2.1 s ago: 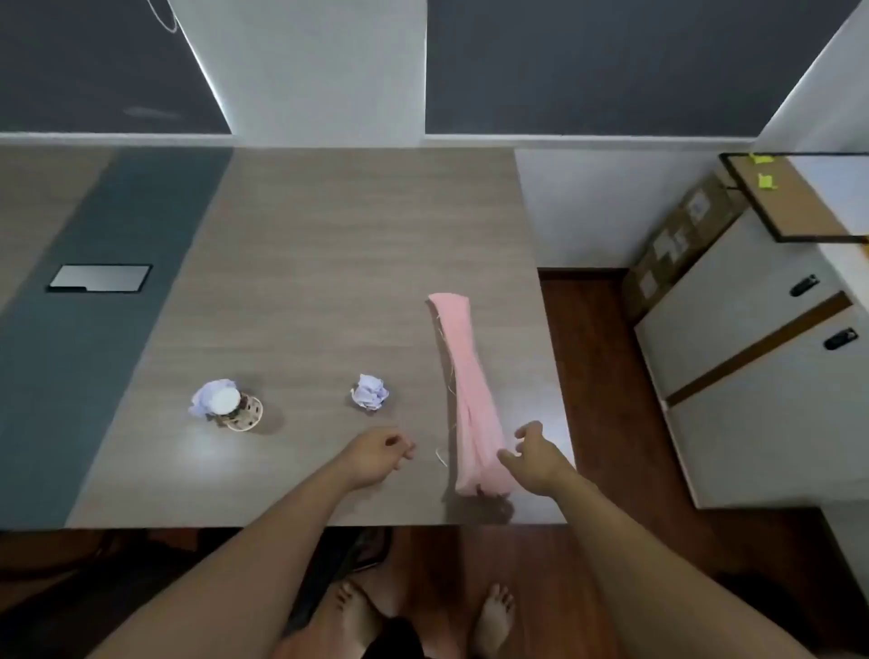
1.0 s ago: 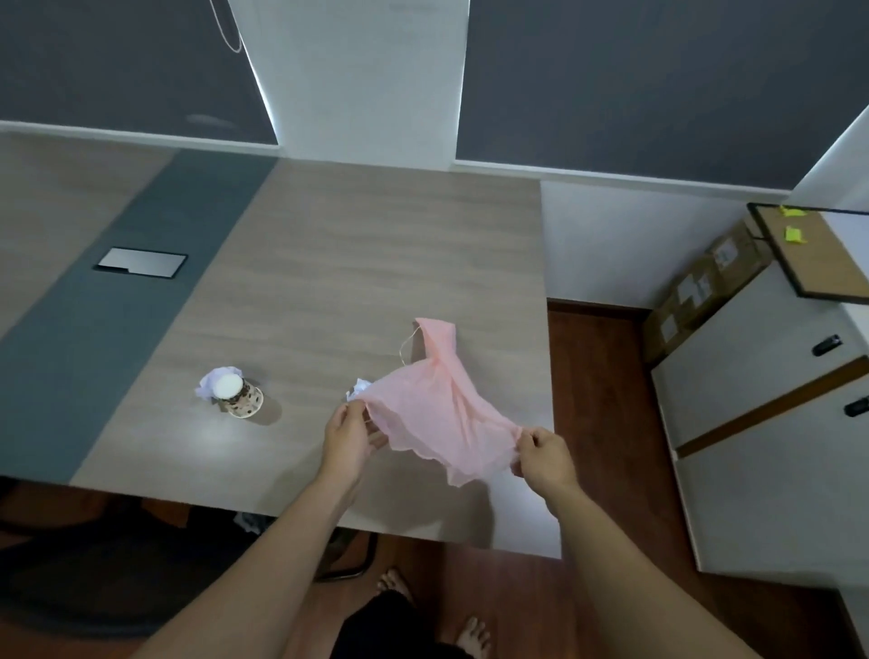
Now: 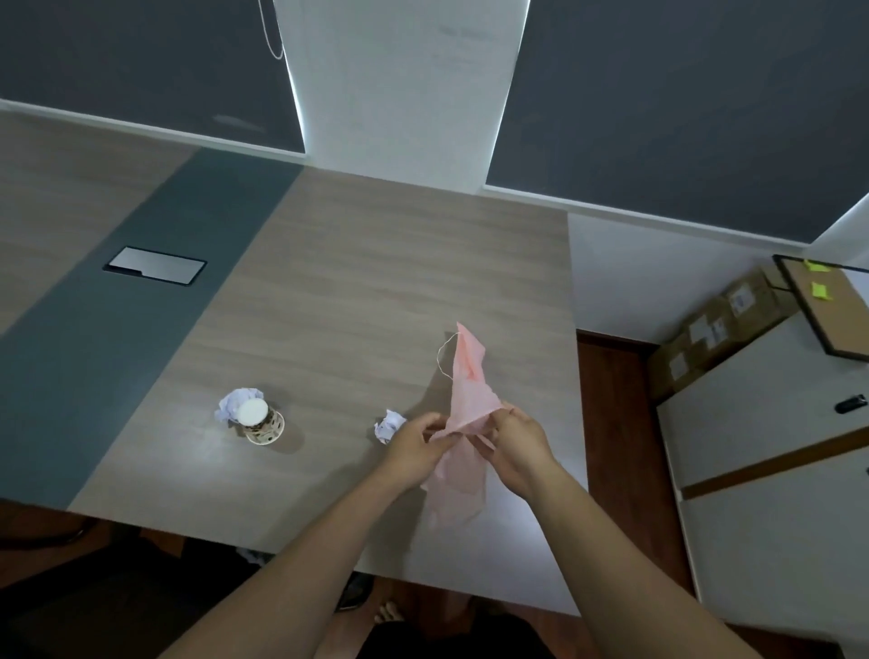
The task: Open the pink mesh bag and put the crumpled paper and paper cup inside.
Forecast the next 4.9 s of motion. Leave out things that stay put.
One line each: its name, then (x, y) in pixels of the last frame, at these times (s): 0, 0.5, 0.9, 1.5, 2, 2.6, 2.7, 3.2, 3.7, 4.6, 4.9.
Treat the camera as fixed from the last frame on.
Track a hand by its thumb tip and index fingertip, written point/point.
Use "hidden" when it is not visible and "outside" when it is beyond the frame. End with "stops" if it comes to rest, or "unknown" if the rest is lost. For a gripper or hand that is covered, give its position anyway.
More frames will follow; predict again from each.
pink mesh bag: (464, 421) (468, 431) (460, 475) (470, 467) (466, 451) (432, 422) (421, 423) (409, 460) (406, 498) (294, 487) (310, 490)
crumpled white paper ball: (390, 427) (390, 427) (390, 427) (395, 426) (432, 416) (399, 436) (388, 435) (383, 454) (398, 487) (359, 466) (347, 459)
left hand: (457, 434)/(457, 434) (473, 446)/(461, 437) (411, 406)/(394, 445) (411, 429)/(386, 406) (425, 397)/(441, 400) (402, 436)/(395, 419) (358, 422)/(359, 425) (321, 464)/(325, 456) (326, 435)/(358, 447) (256, 396)/(227, 435) (235, 408)/(243, 404)
right hand: (486, 422)/(476, 409) (526, 382)/(521, 403) (490, 430)/(496, 456) (506, 416)/(502, 435) (487, 397)/(475, 406) (442, 375)/(425, 386) (437, 377)/(417, 389) (444, 418)/(426, 420) (493, 468)/(475, 477) (348, 416)/(351, 419) (363, 412)/(366, 432)

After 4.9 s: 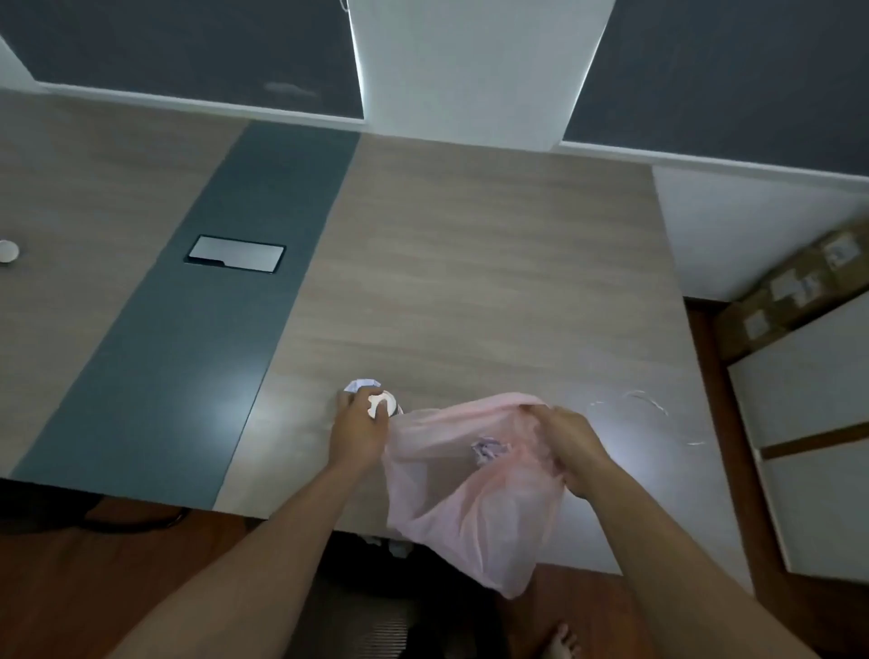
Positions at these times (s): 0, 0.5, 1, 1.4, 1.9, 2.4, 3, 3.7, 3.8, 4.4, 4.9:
pink mesh bag: (472, 486) (497, 533) (461, 468) (455, 463) (456, 461) (456, 476) (464, 438) (401, 415) (378, 405) (259, 358) (243, 366)
crumpled white paper ball: (489, 450) (514, 503) hidden hidden hidden hidden hidden hidden hidden hidden hidden
patterned paper cup: (384, 406) (402, 416) (473, 446) (468, 448) (488, 453) (480, 458) (461, 434) (392, 436) (361, 426) (201, 366) (176, 369)
crumpled white paper ball: (361, 389) (361, 389) (361, 389) (361, 389) (366, 389) (364, 400) (487, 440) (405, 417) (374, 405) (227, 345) (224, 358)
left hand: (380, 406)/(384, 400) (410, 420)/(390, 405) (459, 442)/(454, 436) (449, 415)/(450, 438) (369, 401)/(366, 383) (378, 396)/(367, 394) (441, 413)/(445, 408) (310, 378)/(329, 391) (277, 359)/(312, 363) (55, 310)/(119, 338) (41, 307)/(105, 315)
right hand: (524, 406)/(527, 426) (531, 415)/(528, 448) (507, 378)/(500, 406) (512, 379)/(502, 408) (509, 396)/(501, 416) (506, 398)/(497, 417) (503, 352)/(489, 397) (478, 340)/(466, 368) (452, 348)/(441, 367) (295, 310)/(294, 339) (275, 326)/(273, 349)

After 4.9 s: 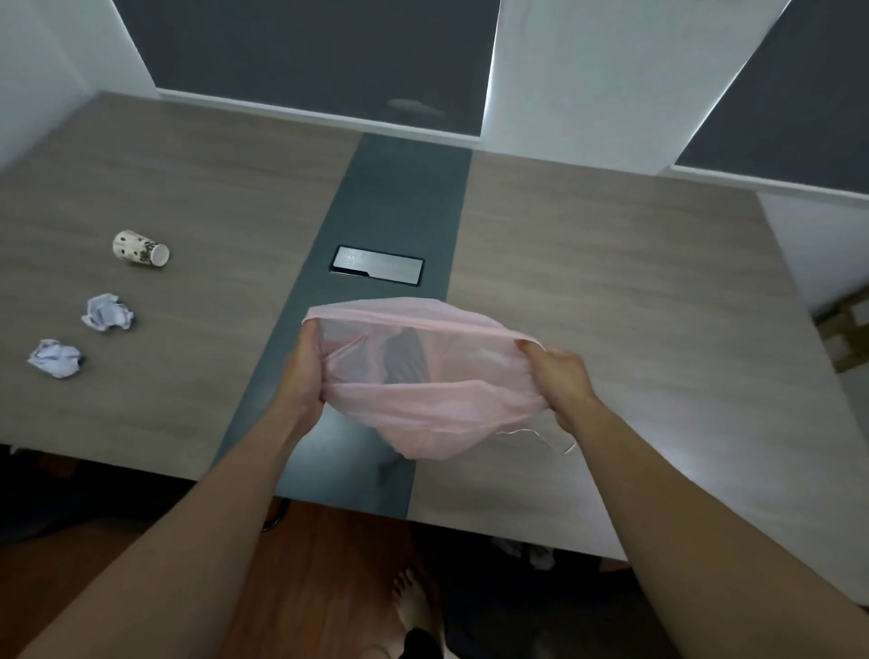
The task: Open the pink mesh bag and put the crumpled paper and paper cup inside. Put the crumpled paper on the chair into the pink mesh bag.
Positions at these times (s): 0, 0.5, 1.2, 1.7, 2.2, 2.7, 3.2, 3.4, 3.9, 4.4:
pink mesh bag: (424, 378) (417, 378) (377, 418) (371, 428) (371, 428) (371, 428) (371, 428) (371, 428) (385, 416) (379, 504)
patterned paper cup: (429, 383) (401, 385) hidden hidden hidden (411, 549) hidden hidden hidden (346, 529)
crumpled white paper ball: (452, 374) (438, 386) hidden hidden hidden hidden hidden hidden hidden hidden
black office chair: (530, 591) (530, 591) (530, 591) (537, 584) (539, 633) outside stops
small crumpled white paper: (542, 557) (542, 557) (542, 557) (547, 583) (551, 610) outside outside stops
small crumpled white paper: (508, 548) (508, 548) (508, 548) (508, 573) (507, 598) outside stops
left hand: (322, 319)/(357, 328) (346, 372)/(355, 371) (469, 525)/(468, 493) outside/(518, 640) outside outside outside (348, 571)/(352, 578) (338, 437)/(339, 416) (357, 423)/(389, 448)
right hand: (519, 344)/(518, 366) (507, 375)/(502, 377) (597, 562)/(597, 561) outside/(624, 657) outside outside outside outside (406, 479)/(452, 478) (434, 479)/(424, 491)

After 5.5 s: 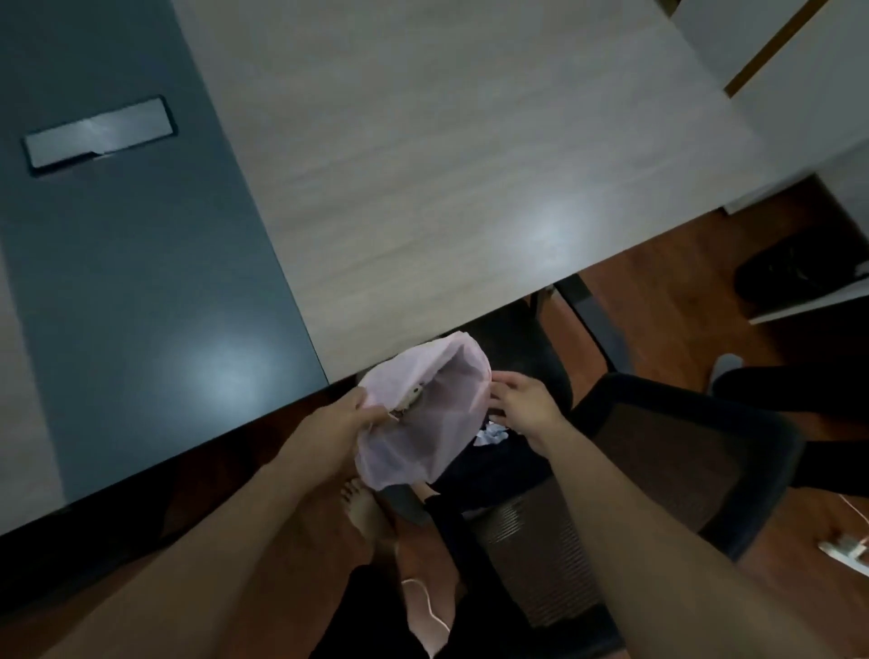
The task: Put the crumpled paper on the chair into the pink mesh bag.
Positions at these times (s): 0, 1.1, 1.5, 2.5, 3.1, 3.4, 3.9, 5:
pink mesh bag: (424, 412) (432, 412) (437, 409) (438, 403) (442, 403) (444, 402) (445, 404) (341, 252)
patterned paper cup: (411, 397) hidden hidden (416, 395) (417, 398) (419, 397) hidden (361, 299)
small crumpled white paper: (497, 429) (510, 425) (512, 389) (439, 386) (438, 385) (438, 388) hidden (345, 327)
small crumpled white paper: (483, 438) (483, 438) (483, 438) (483, 438) (522, 403) (544, 385) (443, 397) (394, 275)
left hand: (381, 436)/(388, 428) (388, 400)/(397, 383) (393, 394)/(401, 374) (384, 386)/(387, 401) (398, 381)/(410, 367) (403, 386)/(414, 365) (414, 386)/(428, 364) (33, 182)/(72, 86)
right hand: (492, 388)/(482, 382) (519, 423)/(524, 408) (512, 380)/(516, 383) (516, 386)/(508, 402) (494, 430)/(491, 430) (526, 384)/(542, 391) (484, 394)/(487, 401) (422, 171)/(430, 201)

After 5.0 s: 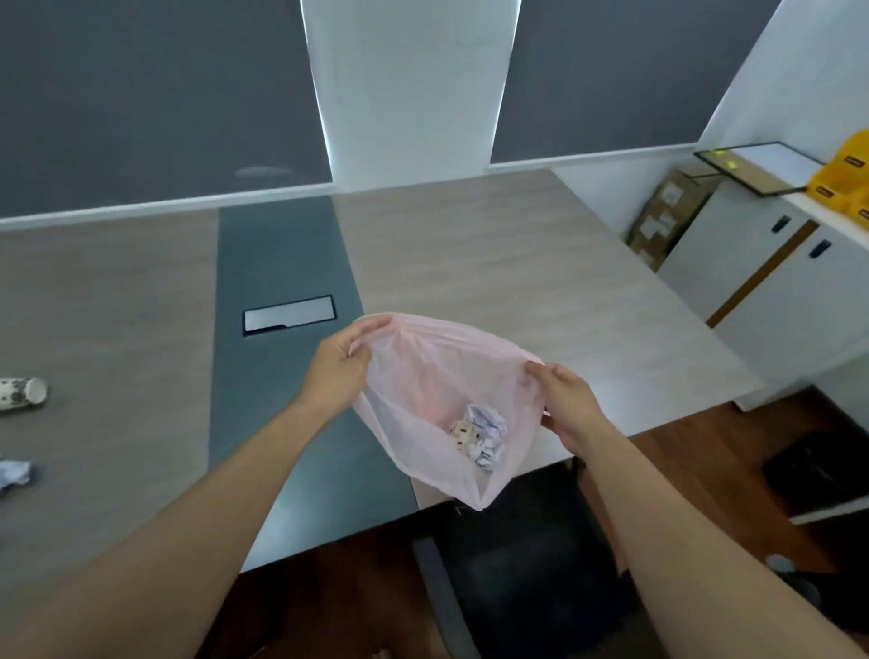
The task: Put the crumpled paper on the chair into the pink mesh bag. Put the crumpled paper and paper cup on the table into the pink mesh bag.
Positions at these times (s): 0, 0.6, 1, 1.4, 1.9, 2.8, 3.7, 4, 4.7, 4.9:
pink mesh bag: (448, 405) (394, 393) (404, 393) (387, 397) stops
patterned paper cup: (464, 438) (388, 386) (398, 390) (409, 395) (409, 395) (409, 395) (409, 395) hidden hidden hidden
black office chair: (543, 571) (543, 571) (543, 571) (543, 571) (597, 600) (574, 540) (564, 509) (567, 512) (522, 513) (522, 513)
small crumpled white paper: (486, 424) (418, 390) (421, 397) (432, 394) (432, 394) (432, 394) (432, 394) (432, 394) hidden hidden
left hand: (361, 358)/(393, 324) (311, 402)/(331, 374) (361, 445)/(380, 410) (567, 597)/(571, 577) outside (577, 580)/(560, 592) (540, 518)/(524, 533) (504, 496)/(513, 496) (333, 442)/(296, 438) (320, 428)/(323, 437)
right hand: (527, 367)/(528, 382) (460, 392)/(458, 383) (508, 440)/(503, 431) (631, 553)/(618, 549) outside (633, 549)/(628, 549) (593, 496)/(595, 504) (590, 487)/(613, 505) (428, 397)/(433, 363) (393, 396)/(395, 357)

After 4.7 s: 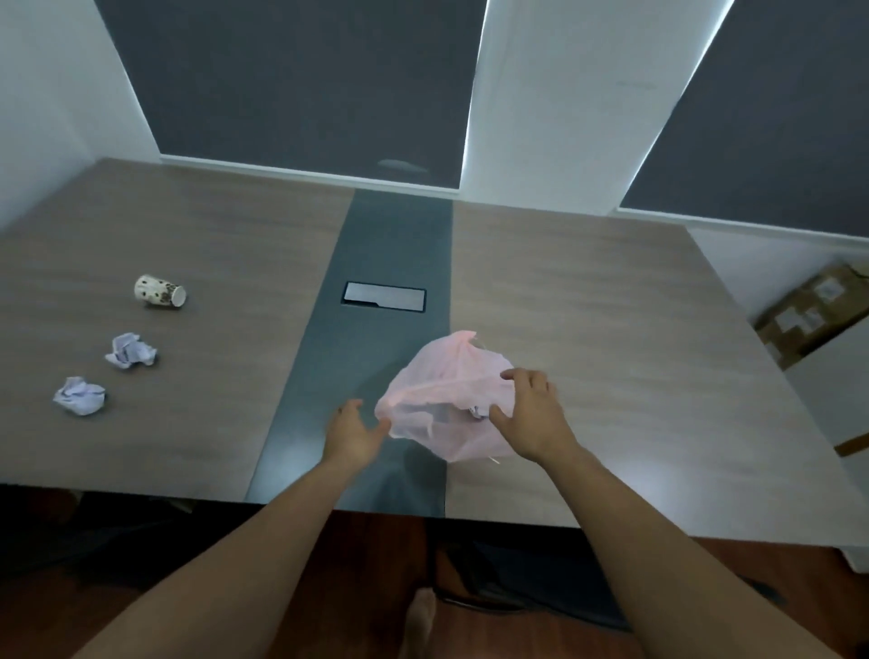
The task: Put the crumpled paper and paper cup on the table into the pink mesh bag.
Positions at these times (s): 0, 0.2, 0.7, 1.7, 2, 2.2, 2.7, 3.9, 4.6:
pink mesh bag: (448, 397) (447, 396) (368, 390) (149, 366) (170, 374) (176, 374) (167, 383) (167, 369) (193, 366)
crumpled white paper ball: (80, 397) (80, 397) (80, 397) (80, 397) (80, 397) (80, 397) (99, 404) hidden hidden
left hand: (390, 419)/(359, 404) (383, 403)/(382, 413) (294, 344)/(306, 358) (60, 358)/(52, 367) (25, 366)/(48, 382) (14, 376)/(37, 384) (85, 395)/(73, 389) (148, 372)/(151, 377) (124, 338)/(115, 348)
right hand: (491, 409)/(505, 379) (457, 398)/(470, 363) (359, 324)/(364, 333) (87, 275)/(111, 318) (154, 283)/(181, 316) (158, 275)/(187, 316) (155, 283)/(172, 321) (164, 269)/(145, 282) (195, 269)/(196, 291)

